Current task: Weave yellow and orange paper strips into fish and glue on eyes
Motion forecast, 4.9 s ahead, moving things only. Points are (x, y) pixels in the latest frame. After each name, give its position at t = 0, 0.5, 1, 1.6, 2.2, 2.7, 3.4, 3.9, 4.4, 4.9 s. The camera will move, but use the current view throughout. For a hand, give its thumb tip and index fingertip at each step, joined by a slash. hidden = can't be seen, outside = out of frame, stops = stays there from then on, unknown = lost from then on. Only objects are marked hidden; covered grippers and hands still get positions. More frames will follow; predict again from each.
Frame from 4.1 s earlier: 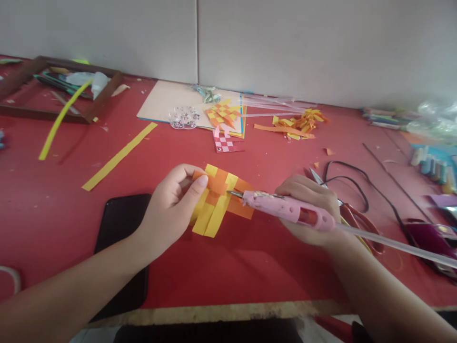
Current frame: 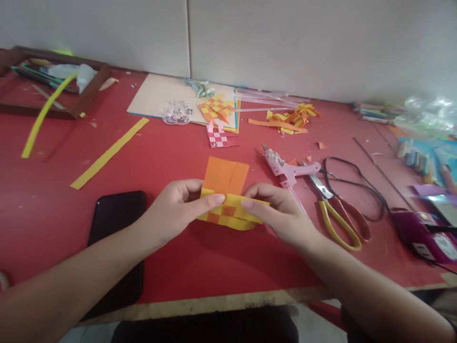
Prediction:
yellow and orange woven paper fish: (228, 198) (226, 206) (234, 200) (229, 197) (227, 200) (230, 194) (230, 187) (229, 185) (228, 187) (227, 182)
left hand: (227, 198)/(228, 196) (233, 215)/(228, 203) (227, 202)/(224, 199) (214, 208)/(225, 198) (211, 202)/(221, 196) (220, 199)/(219, 195) (222, 193)/(220, 185) stops
right hand: (239, 201)/(246, 209) (248, 195)/(243, 196) (255, 202)/(254, 213) (258, 212)/(257, 226) (268, 199)/(267, 191) (270, 197)/(262, 199) (262, 206)/(270, 209) (263, 196)/(271, 189) (255, 225)/(250, 224) (240, 202)/(242, 212)

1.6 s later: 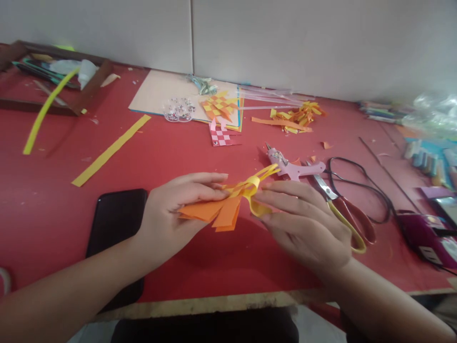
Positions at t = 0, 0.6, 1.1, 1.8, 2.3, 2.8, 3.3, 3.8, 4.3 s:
yellow and orange woven paper fish: (232, 197) (230, 200) (233, 194) (233, 186) (232, 184) (231, 187) (229, 181) (225, 189) (234, 194)
left hand: (217, 207)/(228, 198) (213, 202)/(224, 195) (222, 199)/(221, 194) (224, 192)/(222, 184) (225, 194)/(224, 185) (225, 193)/(225, 185) (226, 195)/(226, 185) (225, 198)/(218, 180) (231, 202)/(225, 193)
right hand: (261, 213)/(261, 227) (272, 200)/(272, 192) (274, 197)/(266, 199) (265, 206)/(275, 210) (266, 196)/(276, 190) (258, 225)/(253, 225) (242, 202)/(245, 212) (250, 201)/(256, 210) (260, 212)/(252, 166)

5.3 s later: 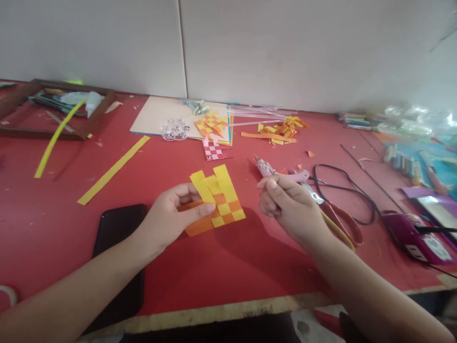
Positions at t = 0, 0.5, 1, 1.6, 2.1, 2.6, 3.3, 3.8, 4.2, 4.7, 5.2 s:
yellow and orange woven paper fish: (217, 199) (209, 190) (212, 196) (206, 200) (210, 196) stops
left hand: (217, 205)/(212, 196) (209, 195)/(204, 187) (218, 198)/(215, 189) (201, 200)/(182, 169) (246, 222)/(235, 203) (202, 194)/(202, 197) (212, 203)/(221, 195) (213, 178)/(203, 173) (214, 181)/(219, 174) (154, 207)/(138, 174) (144, 224)/(154, 189)
right hand: (268, 181)/(260, 190) (251, 197)/(253, 207) (234, 200)/(231, 206) (254, 183)/(247, 181) (242, 187)/(231, 177) (288, 175)/(220, 172) (280, 187)/(198, 172) (257, 166)/(248, 165) (222, 175)/(217, 180) (277, 119)/(286, 101) (346, 123)/(299, 129)

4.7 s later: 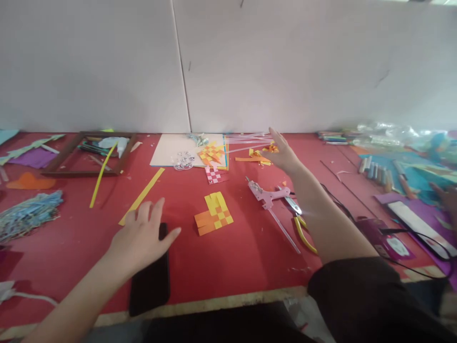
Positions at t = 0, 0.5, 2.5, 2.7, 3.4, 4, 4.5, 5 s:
yellow and orange woven paper fish: (214, 214) (214, 214) (214, 214) (214, 214) (214, 214) (213, 211) (223, 219) (223, 213)
scissors with yellow and red handles: (298, 217) hidden hidden (263, 207) (265, 193) (263, 193) (240, 189) (259, 193)
left hand: (173, 224)/(160, 199) (166, 237)/(171, 209) (195, 201)/(187, 192) (179, 207)/(167, 189) (167, 239)/(171, 219) (217, 225)/(199, 209) (216, 218)/(210, 213) (223, 209)/(217, 196)
right hand: (261, 150)/(266, 136) (299, 161)/(272, 162) unknown

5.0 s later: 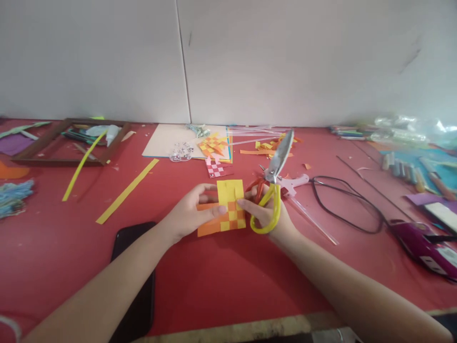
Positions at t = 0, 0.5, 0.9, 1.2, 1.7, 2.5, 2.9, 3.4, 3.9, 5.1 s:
yellow and orange woven paper fish: (227, 208) (220, 194) (223, 199) (228, 205) (223, 224) (210, 203) (205, 194) (224, 216) (225, 217) (219, 203)
scissors with yellow and red handles: (271, 186) (280, 186) (276, 188) (278, 186) (260, 198) (253, 198) (257, 194) (241, 200) stops
left hand: (227, 205)/(218, 191) (215, 194)/(210, 188) (220, 198)/(215, 189) (222, 206)/(218, 195) (223, 208)/(218, 189) (212, 192)/(206, 196) (205, 183)/(197, 186) (227, 206)/(224, 206) (229, 210)/(227, 209) (229, 208)/(222, 193)
right hand: (236, 200)/(251, 200) (247, 191)/(259, 194) (247, 191)/(259, 194) (245, 192)/(260, 193) (232, 209)/(249, 206) (240, 212)/(262, 203) (251, 201)/(270, 202) (244, 206)/(239, 203) (235, 214)/(239, 212) (268, 189)/(256, 191)

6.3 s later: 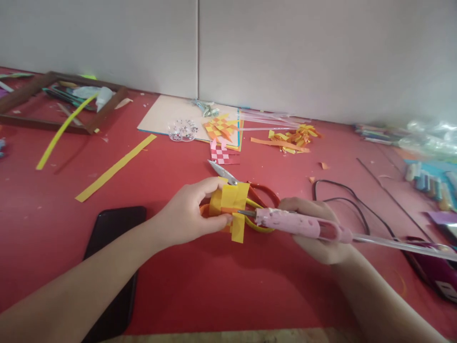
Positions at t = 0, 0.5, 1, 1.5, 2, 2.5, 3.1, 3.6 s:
yellow and orange woven paper fish: (229, 207) (230, 212) (230, 214) (230, 216) (230, 216) (231, 214) (235, 212) (226, 198)
pink hot glue gun: (300, 224) (300, 226) (307, 230) (304, 237) (305, 238) (303, 237) (296, 220) (310, 191)
left hand: (233, 217)/(234, 199) (236, 220)/(234, 202) (238, 224)/(239, 203) (238, 224)/(236, 208) (238, 225)/(239, 207) (237, 224)/(235, 209) (232, 219)/(236, 205) (230, 209)/(231, 179)
right hand: (285, 222)/(279, 219) (288, 223)/(284, 221) (296, 224)/(290, 224) (301, 233)/(290, 226) (301, 235)/(293, 226) (297, 234)/(292, 226) (294, 218)/(292, 213) (336, 188)/(319, 171)

